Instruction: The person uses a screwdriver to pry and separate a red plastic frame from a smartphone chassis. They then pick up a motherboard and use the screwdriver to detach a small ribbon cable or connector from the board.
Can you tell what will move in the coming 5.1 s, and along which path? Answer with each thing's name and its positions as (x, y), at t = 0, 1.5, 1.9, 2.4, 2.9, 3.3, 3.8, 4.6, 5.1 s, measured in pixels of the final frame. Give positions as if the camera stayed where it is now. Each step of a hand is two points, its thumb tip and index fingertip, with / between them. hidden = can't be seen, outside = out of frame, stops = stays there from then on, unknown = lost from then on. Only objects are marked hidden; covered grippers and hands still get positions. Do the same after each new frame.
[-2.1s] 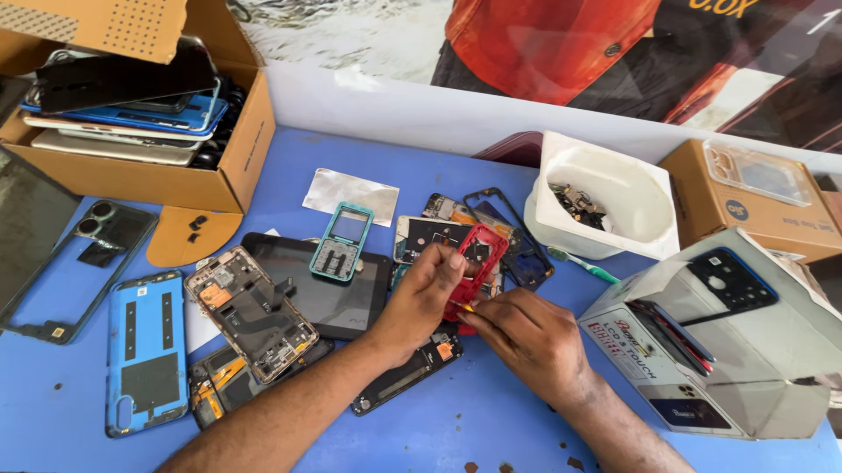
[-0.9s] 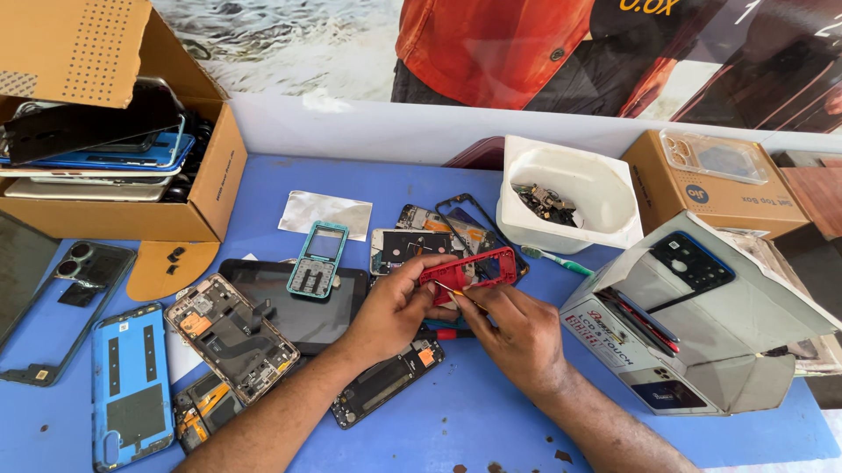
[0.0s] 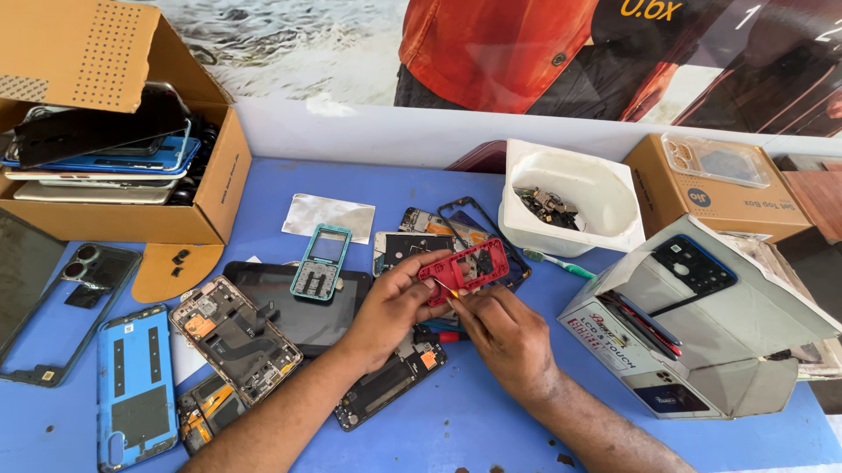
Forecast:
left hand: (430, 283)/(449, 256) (422, 264)/(449, 249) stops
right hand: (457, 306)/(473, 309) (462, 307)/(470, 305) (460, 310)/(468, 308) (460, 306)/(468, 302) (460, 308)/(467, 304) (461, 309)/(466, 304) (462, 309)/(470, 306) (460, 310)/(463, 294) (461, 310)/(461, 294)

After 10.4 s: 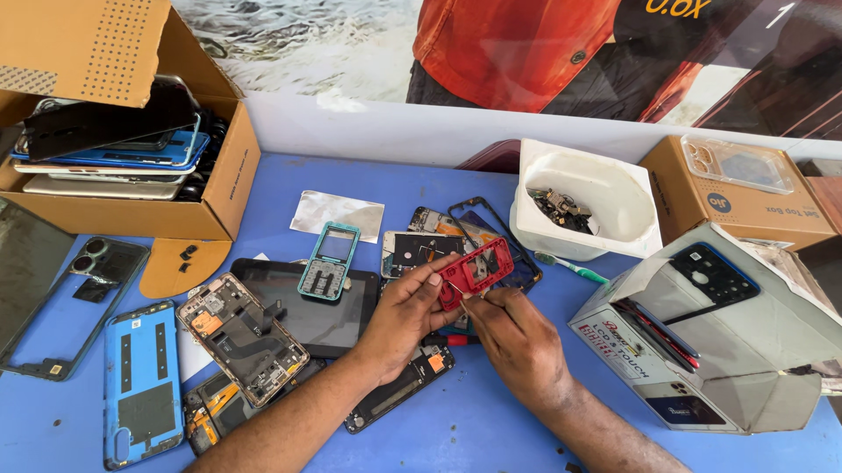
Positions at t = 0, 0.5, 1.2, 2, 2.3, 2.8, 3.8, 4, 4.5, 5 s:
left hand: (435, 273)/(459, 258) (429, 271)/(457, 258) (429, 270)/(458, 258) (430, 272)/(461, 259) (432, 272)/(459, 259) (435, 274)/(461, 263) (450, 306)/(466, 259) stops

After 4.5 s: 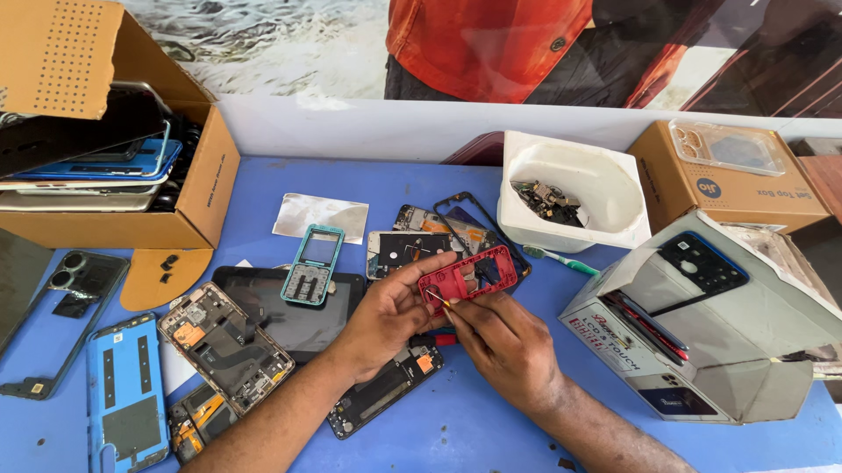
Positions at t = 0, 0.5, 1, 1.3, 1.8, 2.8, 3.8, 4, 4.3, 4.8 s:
left hand: (436, 309)/(451, 258) (431, 309)/(447, 254) (415, 312)/(447, 255) (431, 309)/(450, 261) (428, 298)/(448, 261) (427, 293)/(444, 259) (433, 303)/(445, 262) stops
right hand: (454, 318)/(461, 304) (453, 317)/(462, 306) (453, 316)/(462, 304) (453, 314)/(462, 303) (452, 316)/(460, 303) (449, 326)/(449, 306) (459, 333)/(451, 306) (467, 333)/(452, 309) (454, 322)/(452, 303) (457, 312)/(460, 302)

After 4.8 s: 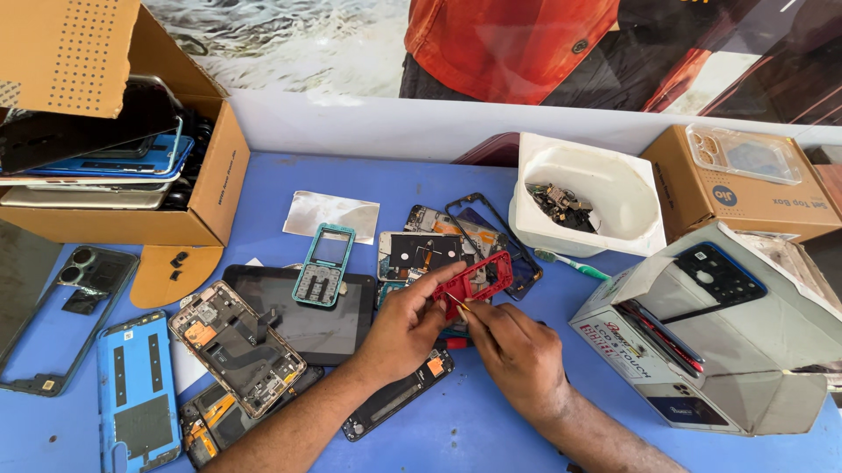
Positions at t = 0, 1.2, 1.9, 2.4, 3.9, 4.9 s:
right hand: (470, 317)/(474, 307) (467, 327)/(467, 316) (466, 323)/(470, 310) (466, 321)/(471, 312) (465, 338)/(465, 319) (463, 337)/(465, 317)

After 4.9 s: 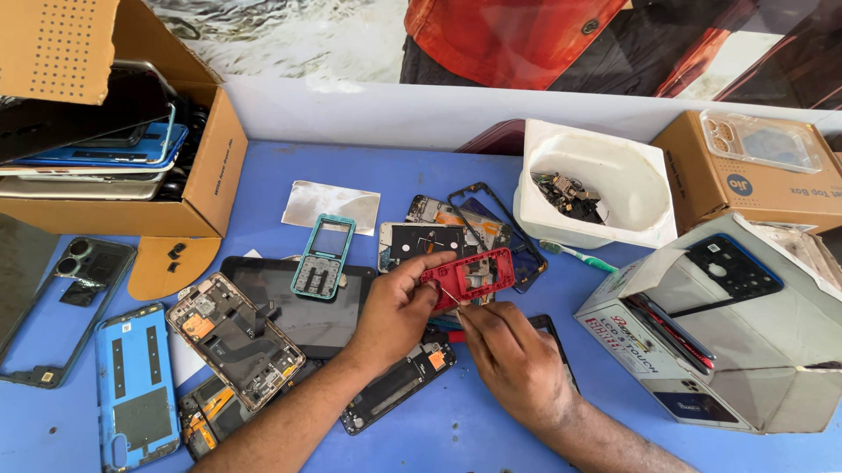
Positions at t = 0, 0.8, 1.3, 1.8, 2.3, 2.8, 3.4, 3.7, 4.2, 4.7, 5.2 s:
red plastic phone frame: (468, 277) (471, 279) (475, 273) (476, 271) (481, 277) (483, 279) (481, 287) (482, 293) (482, 293) (485, 288) (488, 287)
small screwdriver with yellow collar: (463, 307) (465, 306) (468, 304) (473, 301) (470, 303) (471, 303) (471, 307) (481, 312) (470, 309) stops
left hand: (435, 286)/(456, 258) (438, 290)/(460, 261) (439, 301)/(460, 252) (443, 294)/(462, 249) (443, 303)/(465, 256) (445, 302)/(468, 260) (443, 306)/(469, 269) (441, 309)/(472, 272) (445, 308)/(473, 272) (449, 322)/(474, 266) (452, 314)/(473, 264)

